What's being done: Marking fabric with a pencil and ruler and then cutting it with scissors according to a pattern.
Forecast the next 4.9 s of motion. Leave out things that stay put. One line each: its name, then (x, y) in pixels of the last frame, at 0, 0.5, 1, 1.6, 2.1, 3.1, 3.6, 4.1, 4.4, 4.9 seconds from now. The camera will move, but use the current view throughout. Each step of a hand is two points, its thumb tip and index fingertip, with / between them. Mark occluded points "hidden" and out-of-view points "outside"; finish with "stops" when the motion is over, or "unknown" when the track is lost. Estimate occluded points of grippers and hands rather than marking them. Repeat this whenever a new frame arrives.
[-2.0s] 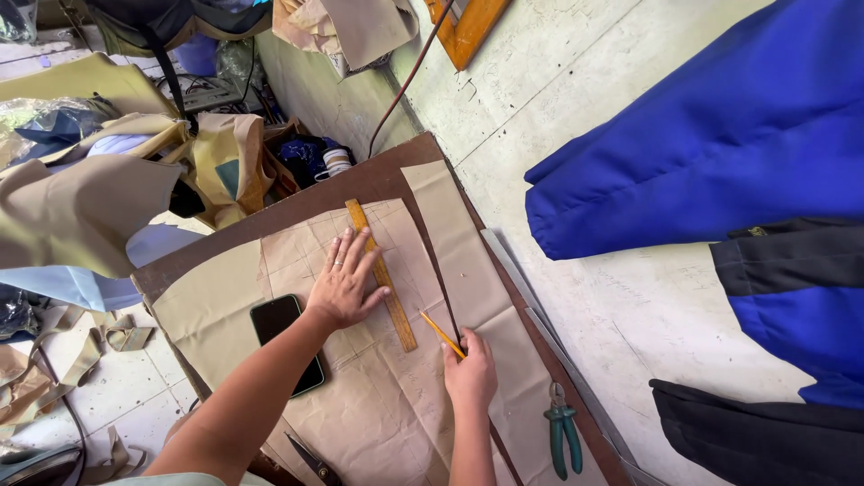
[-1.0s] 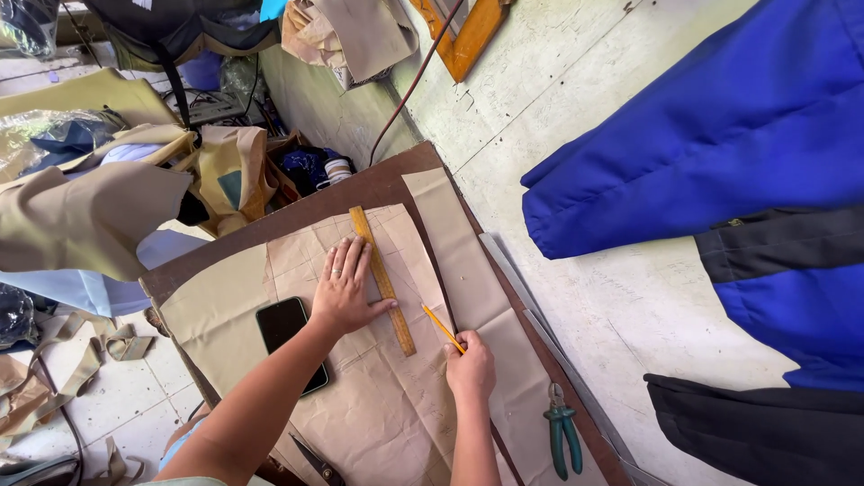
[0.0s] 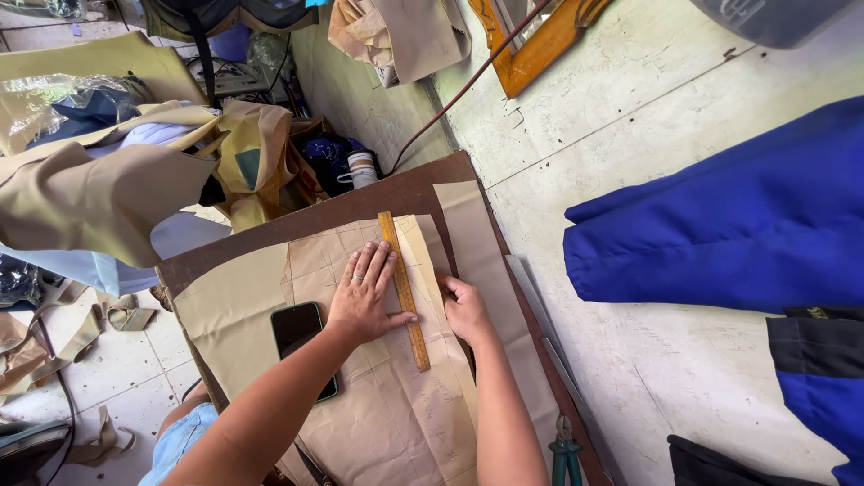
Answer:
wooden ruler: (404, 290) (402, 294) (367, 285) (367, 284) (365, 284) (336, 302) stops
yellow pencil: (450, 294) (464, 323) hidden hidden (361, 161) (466, 292) (474, 292) hidden hidden hidden
brown paper pattern: (391, 385) (391, 391) (390, 373) (390, 376) (396, 363) (402, 387) (402, 389) (408, 381) (400, 383) (386, 413)
left hand: (419, 325)/(393, 256) (414, 323)/(388, 256) (380, 318)/(355, 248) (381, 317)/(357, 248) (378, 316)/(357, 249) (348, 336)/(325, 262) (349, 334)/(325, 261) (350, 338)/(325, 266) stops
right hand: (432, 290)/(423, 283) (460, 332)/(448, 319) (463, 296)/(453, 288) (447, 267)/(439, 270) (397, 162)/(386, 160) (480, 316)/(480, 316) (476, 321)/(475, 314) (446, 301)/(437, 297) (436, 299)/(425, 300) (411, 296)/(400, 302)

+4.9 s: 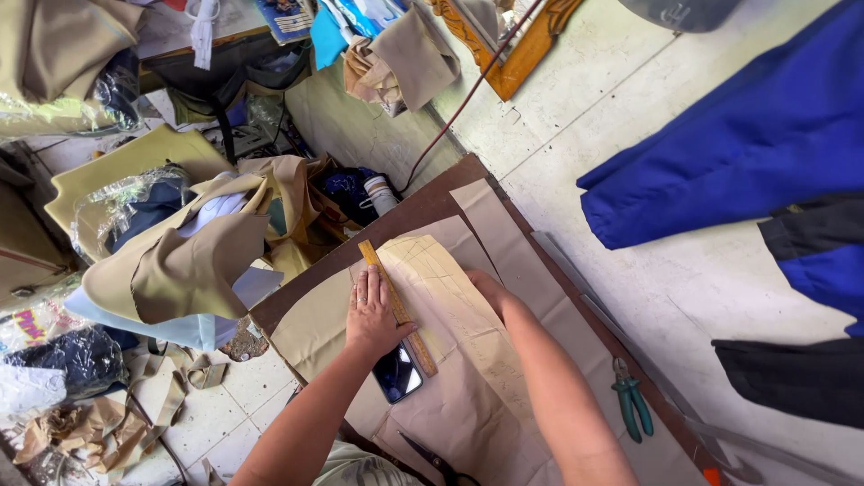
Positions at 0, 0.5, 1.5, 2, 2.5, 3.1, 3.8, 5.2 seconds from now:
wooden ruler: (398, 308) (395, 306) (368, 327) (385, 276) (373, 453) (407, 447) (451, 421) (521, 421)
yellow pencil: hidden (493, 287) (535, 364) (601, 479) outside (604, 426) outside (442, 432)
brown paper pattern: (473, 378) (494, 415) (523, 448) (529, 448) outside (546, 485) (651, 476) (679, 474)
black smartphone: (394, 367) (390, 367) (396, 364) (432, 273) (437, 292) stops
left hand: (418, 333)/(381, 279) (410, 327)/(393, 293) (376, 377)/(406, 338) (431, 292)/(411, 256) (391, 474)/(402, 453) (421, 464)/(436, 457) (472, 420)/(485, 410) (425, 434)/(432, 368)
right hand: (462, 281)/(453, 291) (502, 314)/(498, 321) (533, 395)/(545, 405) (562, 485)/outside outside (570, 458)/(592, 462) outside (431, 424)/(430, 420)

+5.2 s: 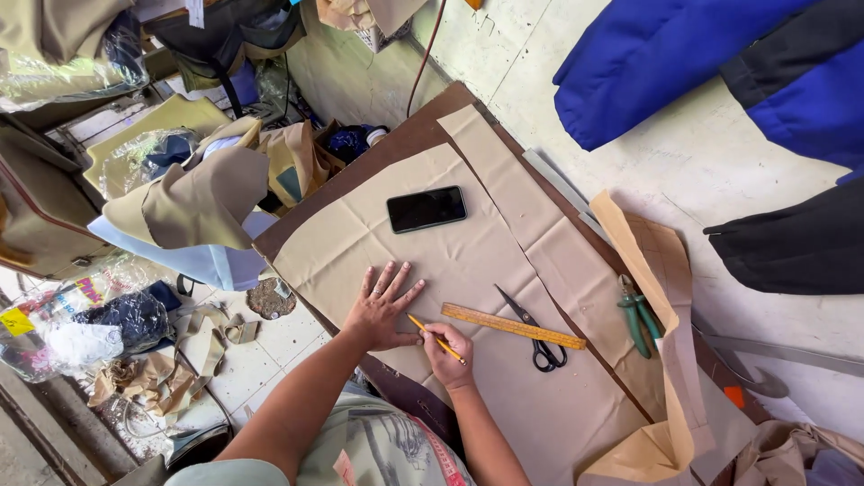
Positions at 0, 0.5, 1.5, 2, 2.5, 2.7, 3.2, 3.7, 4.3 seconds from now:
wooden ruler: (513, 325) (513, 325) (506, 324) (520, 329) (605, 345) stops
yellow pencil: (436, 339) (439, 337) (551, 335) (551, 339) (636, 372) (571, 380) (464, 284) (466, 283) (474, 285)
brown paper pattern: (668, 351) (668, 351) (792, 403) outside stops
black scissors: (533, 332) (533, 332) (526, 313) (529, 323) (615, 343) (617, 364) stops
left hand: (421, 344)/(426, 283) (421, 344)/(425, 281) outside unknown
right hand: (424, 331)/(423, 328) (431, 329)/(427, 328) (533, 340)/(545, 321) (543, 358)/(553, 340) (629, 376)/(644, 361) (585, 382)/(575, 374) (457, 277)/(457, 271) (458, 272)/(457, 270) (467, 271)/(465, 270)

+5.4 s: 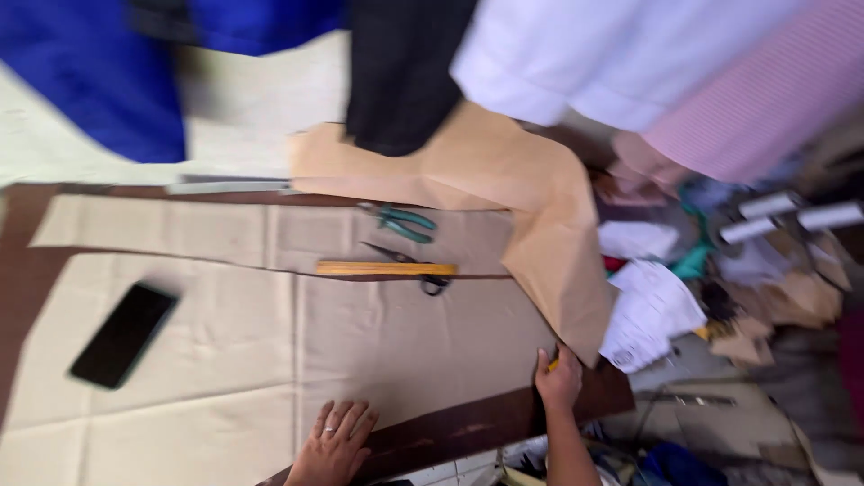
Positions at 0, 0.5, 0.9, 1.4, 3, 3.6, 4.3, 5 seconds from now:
yellow pencil: (553, 363) (556, 348) (432, 364) (394, 344) stops
brown paper pattern: (533, 189) (514, 176) (487, 200) (459, 178) stops
black smartphone: (124, 335) (124, 335) (124, 335) (137, 330) (198, 315) stops
black scissors: (412, 267) (412, 267) (412, 267) (405, 265) (405, 472) outside outside outside
left hand: (367, 452)/(376, 411) (393, 439)/(391, 413) (350, 438)/(356, 432) (163, 350)/(96, 335) outside outside outside outside
right hand: (542, 349)/(559, 342) (553, 350)/(555, 350) (430, 367)/(415, 355) (434, 297)/(427, 283) (411, 484)/outside outside outside outside

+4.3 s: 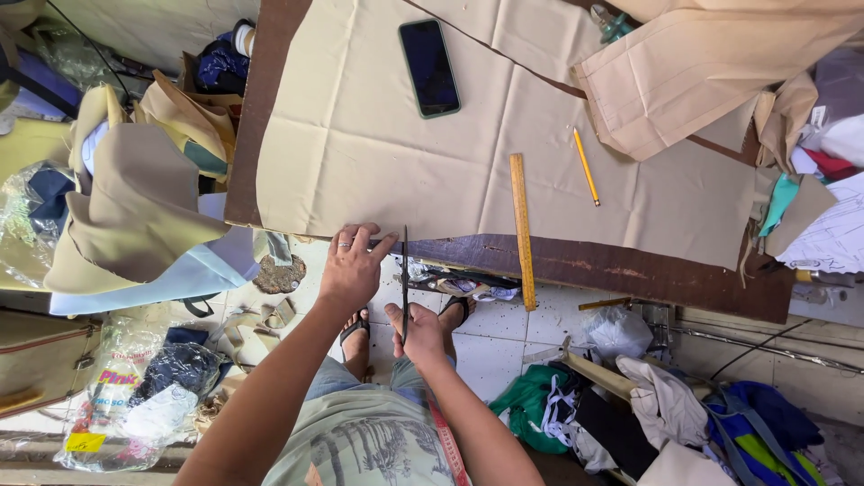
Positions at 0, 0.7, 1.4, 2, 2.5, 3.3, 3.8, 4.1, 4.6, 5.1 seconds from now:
black scissors: (405, 290) (412, 282) (430, 251) (437, 228) (418, 215) (377, 200) (354, 184) (334, 175) (318, 164) (401, 240)
small beige fabric scrap: hidden hidden hidden hidden hidden hidden hidden hidden (302, 196) (321, 206)
left hand: (374, 257)/(392, 240) (368, 263)/(393, 238) (366, 263)/(394, 234) (376, 263)/(394, 236) (386, 278)/(395, 242) (376, 257)/(400, 241) (368, 255)/(398, 239) (366, 256)/(397, 240) (366, 257)/(398, 239) (315, 228)/(243, 240)
right hand: (386, 307)/(393, 327) (397, 296)/(403, 319) (425, 267)/(442, 289) (437, 244)/(462, 254) (422, 232)/(448, 241) (380, 220)/(408, 223) (355, 209)/(384, 212) (335, 199)/(369, 201) (303, 182)/(342, 185) (426, 273)/(447, 253)

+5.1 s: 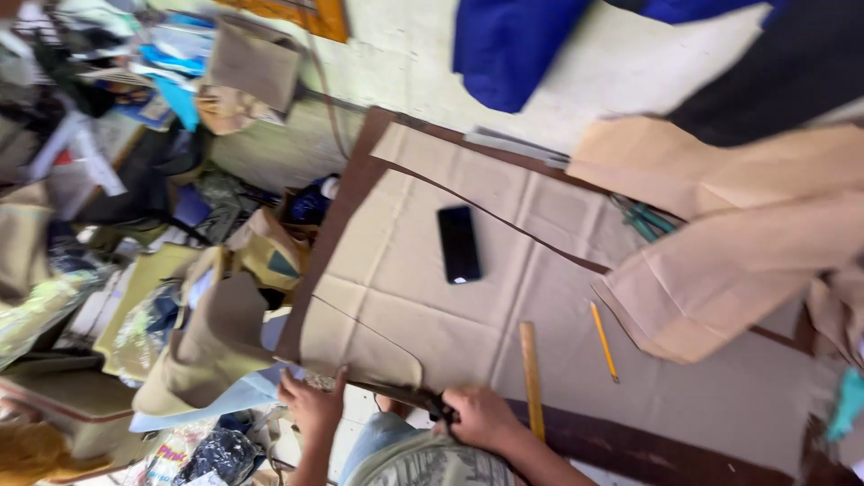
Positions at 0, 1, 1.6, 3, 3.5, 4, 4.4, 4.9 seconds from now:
wooden ruler: (532, 381) (633, 408) (777, 396) hidden (550, 271) (446, 228) (608, 301) (667, 372)
yellow pencil: (603, 342) (603, 342) (603, 342) hidden hidden hidden (622, 315) (664, 395)
black smartphone: (459, 243) (459, 243) (459, 243) (459, 243) (459, 243) (460, 283) (603, 357) (654, 403)
black scissors: (412, 397) (667, 438) (800, 435) hidden hidden hidden hidden (816, 418)
large beige fabric panel: (513, 324) (513, 324) (513, 324) (480, 323) (441, 316) (411, 302) (401, 306) (482, 332)
small beige fabric scrap: (354, 348) (629, 300) (586, 224) stops
left hand: (345, 368)/(287, 371) (633, 305)/(624, 306) (605, 441)/(624, 412) (649, 448)/(653, 428) (441, 381)/(424, 364) (491, 358)/(445, 318) (379, 372)/(411, 336) (442, 357)/(482, 357)
right hand: (431, 432)/(455, 411) (609, 449)/(635, 461) (743, 434)/(771, 443) unknown

